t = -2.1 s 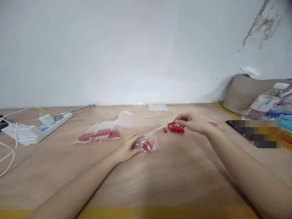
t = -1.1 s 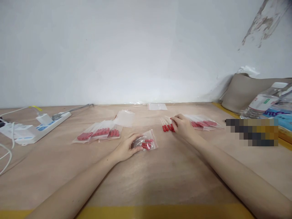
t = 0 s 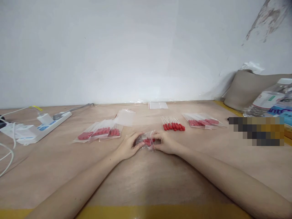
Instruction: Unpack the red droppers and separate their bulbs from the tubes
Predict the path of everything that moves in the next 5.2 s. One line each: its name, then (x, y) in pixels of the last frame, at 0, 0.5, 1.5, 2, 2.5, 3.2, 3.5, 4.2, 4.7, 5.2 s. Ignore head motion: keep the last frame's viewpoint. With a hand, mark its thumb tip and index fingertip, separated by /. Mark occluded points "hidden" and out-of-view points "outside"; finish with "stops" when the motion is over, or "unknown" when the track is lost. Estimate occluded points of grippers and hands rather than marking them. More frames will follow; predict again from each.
clear zip bag: (145, 141) (147, 141) (147, 142) (147, 142) (147, 142) (148, 142) (148, 142) (147, 143) (146, 145) (130, 117)
red-bulb dropper: (146, 142) (149, 139) (171, 120) (169, 124) hidden hidden hidden hidden hidden hidden
red-bulb dropper: hidden hidden (148, 142) (148, 142) (148, 142) (171, 115) (179, 116) (181, 125) stops
left hand: (145, 143)/(145, 134) (145, 145)/(146, 134) (144, 146)/(145, 136) (144, 146)/(145, 136) (144, 146)/(145, 135) (144, 150)/(148, 140) (144, 151)/(147, 140) (144, 151)/(146, 137) (142, 140)/(140, 131) (128, 114)/(125, 114)
right hand: (149, 149)/(146, 142) (154, 143)/(149, 139) (173, 122)/(169, 121) (166, 127)/(167, 127) (160, 137)/(160, 139) (178, 114)/(181, 113) (181, 117)/(182, 117) (150, 154)/(144, 141) (170, 121)/(169, 123) (193, 121)/(197, 120)

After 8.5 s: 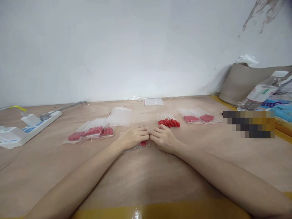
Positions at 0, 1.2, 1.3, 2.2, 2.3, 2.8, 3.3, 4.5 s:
bunch of red-bulb droppers: hidden (144, 137) (144, 137) (156, 127) (166, 119) (178, 114) (177, 118) (177, 118)
bunch of red-bulb droppers: hidden hidden hidden hidden (141, 139) (141, 139) (141, 139) (147, 141)
left hand: (148, 138)/(146, 140) (143, 143)/(144, 129) (142, 142)/(144, 130) (141, 142)/(141, 130) (140, 142)/(141, 131) (140, 142)/(140, 130) (140, 141)/(140, 131) (143, 146)/(145, 131)
right hand: (152, 136)/(152, 140) (146, 142)/(147, 136) (146, 141)/(146, 136) (161, 128)/(158, 124) (172, 118)/(169, 116) (180, 118)/(178, 113) (183, 117)/(178, 113) (152, 147)/(152, 142)

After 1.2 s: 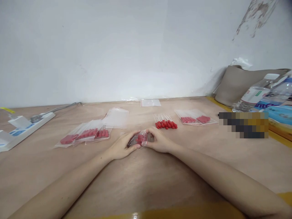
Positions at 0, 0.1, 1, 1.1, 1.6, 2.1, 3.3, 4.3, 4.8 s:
bunch of red-bulb droppers: (141, 139) (141, 140) (153, 129) (163, 121) (175, 115) (174, 120) stops
bunch of red-bulb droppers: hidden hidden hidden (138, 142) (138, 142) (138, 142) (144, 143) (146, 141) (152, 144)
right hand: (143, 144)/(144, 138) (142, 143)/(143, 138) (158, 130)/(156, 126) (169, 120)/(167, 117) (178, 119)/(175, 115) (180, 119)/(175, 114) (149, 150)/(149, 145) (148, 146)/(147, 144) (156, 149)/(154, 144)

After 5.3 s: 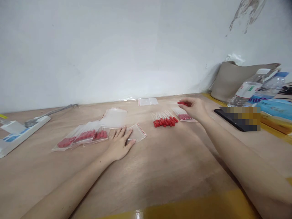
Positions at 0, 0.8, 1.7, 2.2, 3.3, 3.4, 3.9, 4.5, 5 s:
clear zip bag: (136, 134) (134, 134) (132, 140) (114, 117) stops
clear zip bag: (184, 115) (184, 115) (182, 107) (143, 119) (141, 145) (141, 146) (140, 146) (139, 148) (141, 146)
bunch of red-bulb droppers: (180, 103) (177, 115) (175, 118) stops
left hand: (135, 140)/(132, 129) (128, 135)/(129, 128) (127, 137)/(125, 138) (107, 116)/(103, 109) (148, 140)/(154, 140) (148, 140)/(153, 141) (144, 139)/(148, 140) (140, 137)/(146, 135) (141, 152)/(141, 136)
right hand: (181, 105)/(179, 102) (178, 115)/(178, 118) (185, 106)/(189, 106) (158, 110)/(160, 112) (151, 142)/(153, 135) (151, 141)/(153, 138) (151, 140)/(150, 143) (155, 147)/(152, 148) (148, 141)/(145, 143)

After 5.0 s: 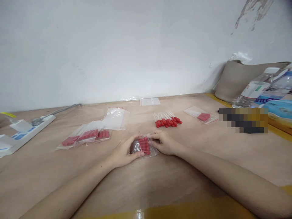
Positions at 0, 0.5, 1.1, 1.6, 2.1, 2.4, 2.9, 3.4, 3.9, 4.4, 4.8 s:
bunch of red-bulb droppers: hidden (143, 143) (171, 109) (171, 114) (176, 118) stops
right hand: (150, 141)/(146, 143) (147, 145)/(142, 144) (178, 108)/(174, 107) (174, 116)/(173, 115) (181, 123)/(177, 116) (182, 125)/(178, 120) (181, 119)/(179, 114) (156, 140)/(151, 138) (149, 153)/(145, 144) (150, 151)/(146, 144) (148, 154)/(145, 146)

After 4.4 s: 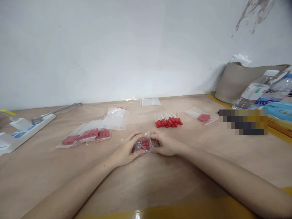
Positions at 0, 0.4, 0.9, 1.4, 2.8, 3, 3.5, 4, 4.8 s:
clear zip bag: (144, 144) (144, 145) (145, 144) (145, 144) (145, 144) (145, 144) (145, 144) (141, 146) (121, 122)
clear zip bag: (202, 116) (202, 116) (202, 116) (202, 116) (202, 116) (202, 116) (202, 116) (202, 116) (196, 113)
bunch of red-bulb droppers: (143, 145) (144, 145) (154, 135) (170, 111) (176, 120) (177, 120) stops
left hand: (145, 150)/(147, 136) (144, 149)/(147, 136) (144, 150)/(145, 135) (144, 150)/(145, 136) (144, 150)/(145, 136) (144, 150)/(145, 137) (144, 151)/(144, 135) (140, 146)/(142, 135) (113, 124)/(116, 120)
right hand: (150, 151)/(146, 144) (148, 154)/(144, 146) (159, 135)/(156, 131) (173, 112)/(172, 111) (183, 115)/(183, 115) (180, 120)/(180, 121) (178, 114)/(176, 112) (148, 149)/(143, 147) (196, 117)/(198, 116)

